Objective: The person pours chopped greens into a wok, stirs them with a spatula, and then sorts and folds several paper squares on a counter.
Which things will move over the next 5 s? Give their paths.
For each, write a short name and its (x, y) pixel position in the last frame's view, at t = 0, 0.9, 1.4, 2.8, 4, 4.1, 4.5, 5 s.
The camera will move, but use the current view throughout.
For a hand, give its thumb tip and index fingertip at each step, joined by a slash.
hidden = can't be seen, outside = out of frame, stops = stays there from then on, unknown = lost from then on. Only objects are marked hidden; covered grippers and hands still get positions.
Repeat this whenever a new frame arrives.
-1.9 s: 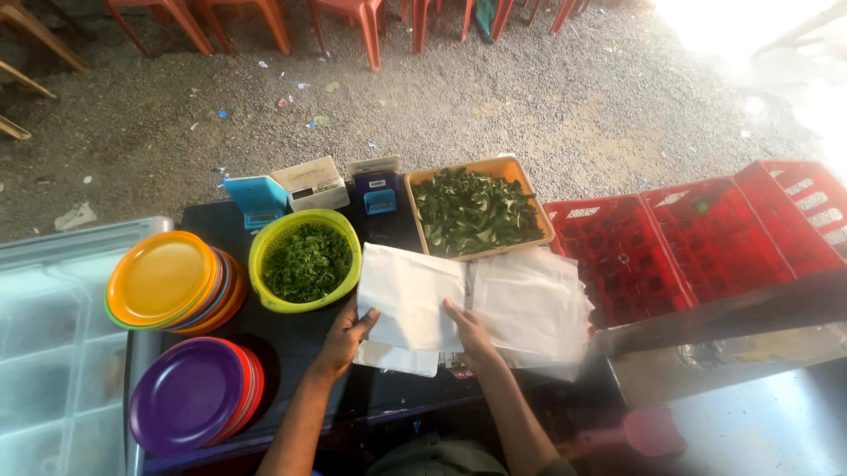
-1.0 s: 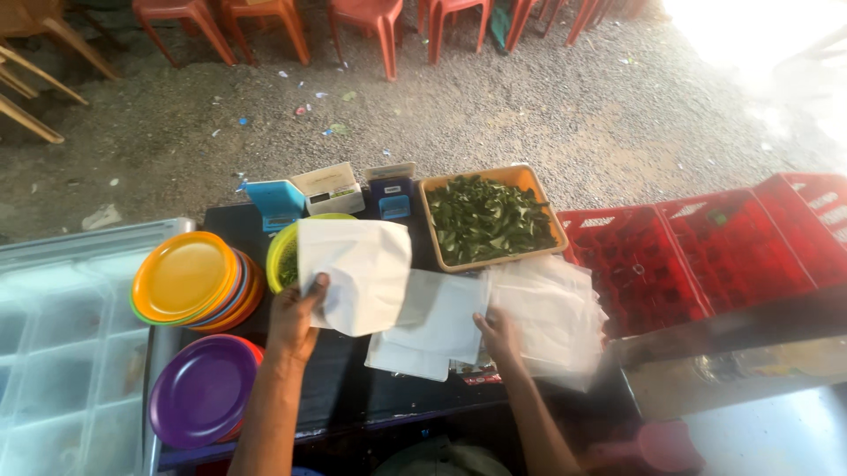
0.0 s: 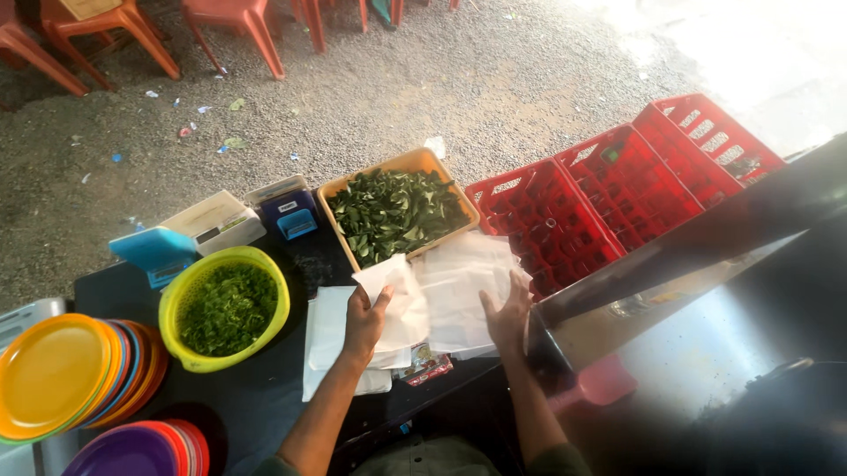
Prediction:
white paper square: (394, 304) (465, 305) (465, 305) hidden hidden hidden hidden hidden
bunch of white paper sheets: hidden hidden hidden (582, 314) (534, 360) (530, 365) (566, 367) (557, 366)
left hand: (393, 288)/(395, 281) (373, 363)/(374, 345) (376, 324)/(368, 339) (440, 265)/(441, 257) (520, 335)/(525, 285) (520, 331)/(527, 294) (448, 265)/(440, 276) (525, 344)/(525, 307)
right hand: (484, 294)/(513, 274) (450, 315)/(464, 286) (371, 349)/(381, 317) (615, 325)/(633, 322) (566, 340)/(559, 328) (560, 344)/(553, 335) (602, 350)/(600, 338) (584, 352)/(567, 348)

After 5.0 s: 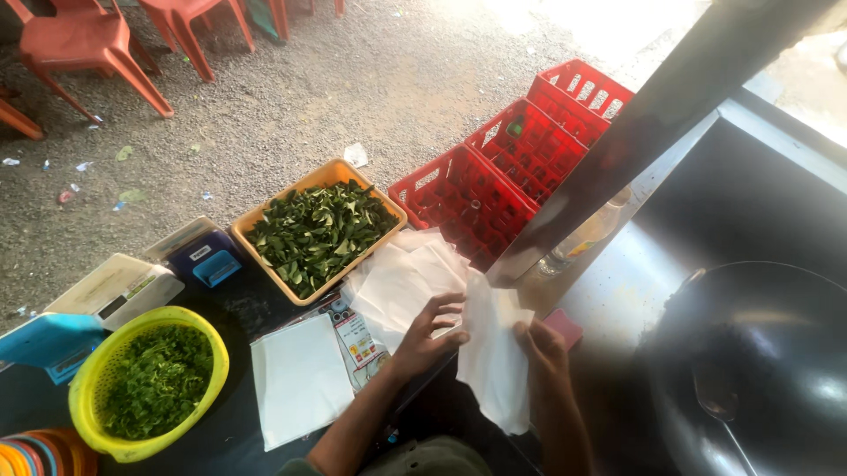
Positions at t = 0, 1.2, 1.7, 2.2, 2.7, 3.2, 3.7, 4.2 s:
bunch of white paper sheets: (498, 350) (450, 338) (477, 336) (443, 323) (418, 339) (415, 330) (409, 335) (363, 320)
translucent plastic sheet: hidden hidden (361, 335) (292, 353) (178, 421) stops
left hand: (464, 336)/(459, 300) (458, 339)/(441, 313) (355, 305)/(352, 296) (261, 366)/(246, 364) (396, 343)/(402, 337) (378, 321)/(376, 313) (354, 331)/(376, 332) (332, 326)/(325, 338)
right hand: (519, 331)/(505, 330) (460, 326)/(453, 327) (503, 315)/(497, 316) (460, 321)/(464, 301) (463, 320)/(467, 286) (469, 315)/(465, 310) (461, 304)/(460, 302) (433, 290)/(437, 276)

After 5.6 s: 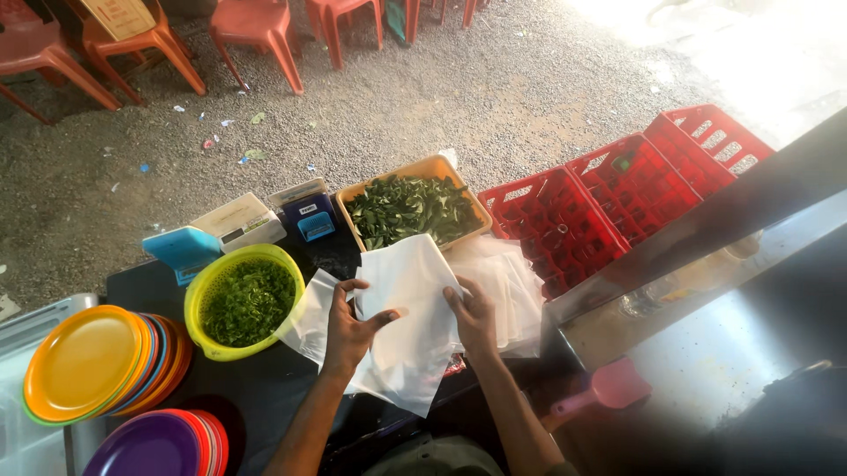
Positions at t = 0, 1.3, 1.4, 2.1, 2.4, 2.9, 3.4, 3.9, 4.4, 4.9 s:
bunch of white paper sheets: (408, 304) (423, 311) (424, 309) (385, 302) (379, 310) (383, 326) (414, 313) (466, 319) (383, 317) (405, 314)
left hand: (396, 312)/(367, 285) (368, 304)/(374, 288) (375, 306)/(386, 299) (382, 309)/(371, 300) (372, 313)/(365, 300) (377, 312)/(373, 302) (389, 298)/(385, 284) (449, 309)/(442, 297) (360, 291)/(358, 289) (384, 307)/(374, 289)
right hand: (445, 292)/(447, 278) (473, 294)/(472, 284) (473, 293)/(475, 284) (497, 283)/(501, 284) (485, 287)/(503, 268) (480, 293)/(490, 276) (447, 305)/(448, 295) (512, 314)/(521, 290) (496, 297)/(508, 279) (461, 292)/(470, 274)

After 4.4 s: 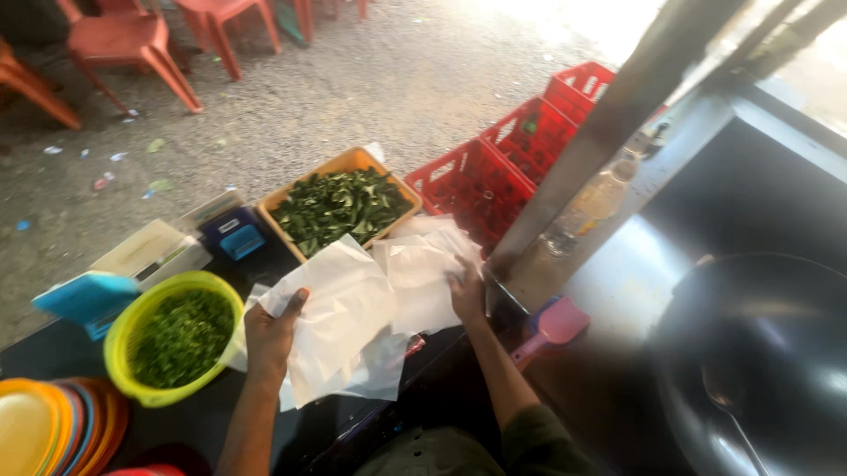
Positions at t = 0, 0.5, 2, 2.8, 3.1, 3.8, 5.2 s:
bunch of white paper sheets: (331, 315) (356, 308) (369, 277) (424, 264) (424, 264) (424, 264) hidden
translucent plastic sheet: (258, 337) (258, 337) (258, 337) (258, 337) (258, 337) (305, 321) (340, 350)
left hand: (304, 294)/(303, 292) (332, 305)/(318, 289) (341, 286)/(347, 280) (414, 300)/(374, 291) (411, 308)/(376, 279) (350, 329)/(342, 326) (288, 359)/(305, 337)
right hand: (447, 276)/(455, 256) (412, 277)/(418, 258) (433, 267)/(441, 247) (437, 270)/(468, 262) (438, 279)/(467, 262) (382, 325)/(380, 292) (381, 321)/(388, 276)

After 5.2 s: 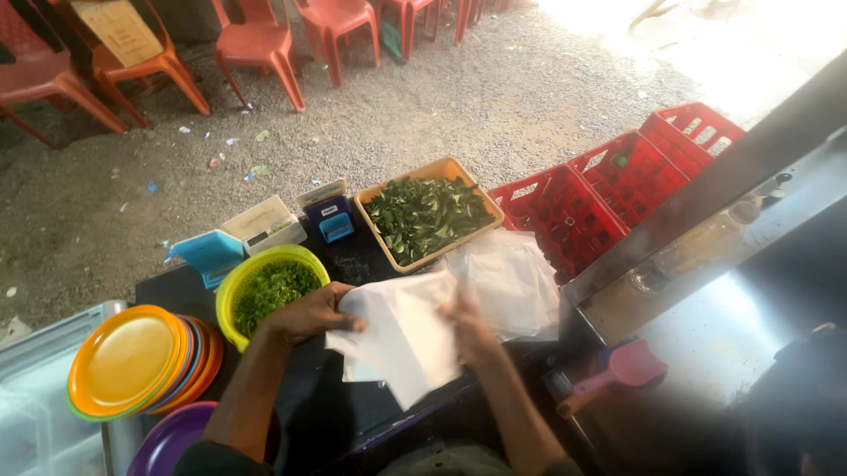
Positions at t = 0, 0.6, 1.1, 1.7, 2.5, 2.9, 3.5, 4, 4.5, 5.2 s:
stack of white paper squares: (364, 362) (364, 362) (364, 362) (364, 362) (364, 362) (364, 362) (364, 362) (364, 362) (364, 362) (390, 301)
translucent plastic sheet: (404, 331) (424, 278) (391, 276) (385, 327) (414, 345) (412, 328) (417, 310) (439, 302) (472, 290) (472, 290)
left hand: (362, 326)/(376, 312) (327, 272)/(334, 260) (341, 280)/(340, 269) (419, 305)/(415, 299) (373, 259)/(391, 268) (382, 290)/(412, 288) (377, 289)/(416, 278) (391, 271)/(438, 271) (424, 320)/(400, 305) (400, 315)/(393, 307)
right hand: (443, 312)/(451, 273) (521, 278)/(521, 264) (456, 304)/(461, 268) (427, 312)/(427, 304) (449, 298)/(414, 309) (422, 240)/(414, 235) (448, 322)/(440, 317) (468, 309)/(473, 284) (484, 296)/(503, 273) (393, 346)/(401, 314)

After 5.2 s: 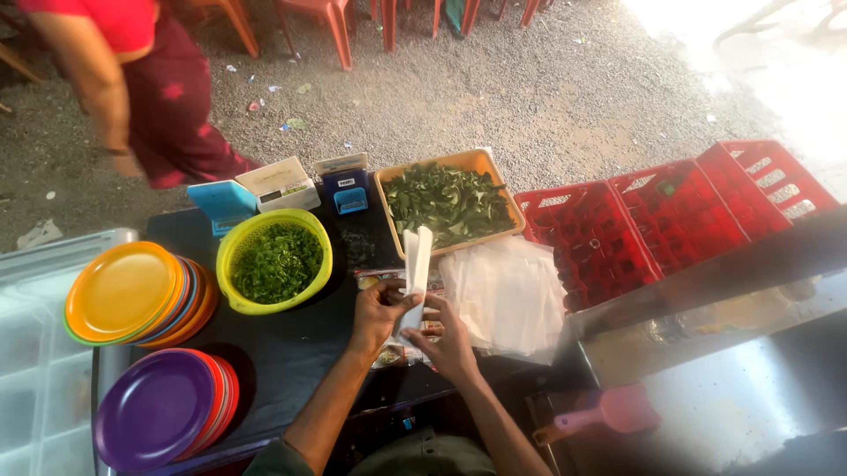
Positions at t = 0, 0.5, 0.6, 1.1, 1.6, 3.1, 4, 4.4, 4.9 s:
stack of white paper squares: (414, 284) (400, 292) (363, 281) (411, 326) (411, 326) (398, 309) (430, 319) (426, 309) (421, 289)
white paper square: hidden (431, 291) (429, 299) (408, 287) (492, 287) hidden hidden hidden hidden
left hand: (419, 297)/(413, 288) (357, 275)/(346, 260) (355, 277)/(344, 253) (371, 283)/(370, 287) (383, 331)/(352, 315) (384, 285)/(381, 279) (392, 280)/(385, 271) (408, 287)/(405, 278) (367, 278)/(375, 272)
right hand: (408, 328)/(421, 297) (463, 308)/(454, 299) (458, 313)/(456, 301) (450, 293)/(442, 291) (513, 288)/(534, 278) (520, 282)/(511, 278) (455, 299)/(452, 293) (425, 306)/(429, 296) (499, 289)/(491, 290)

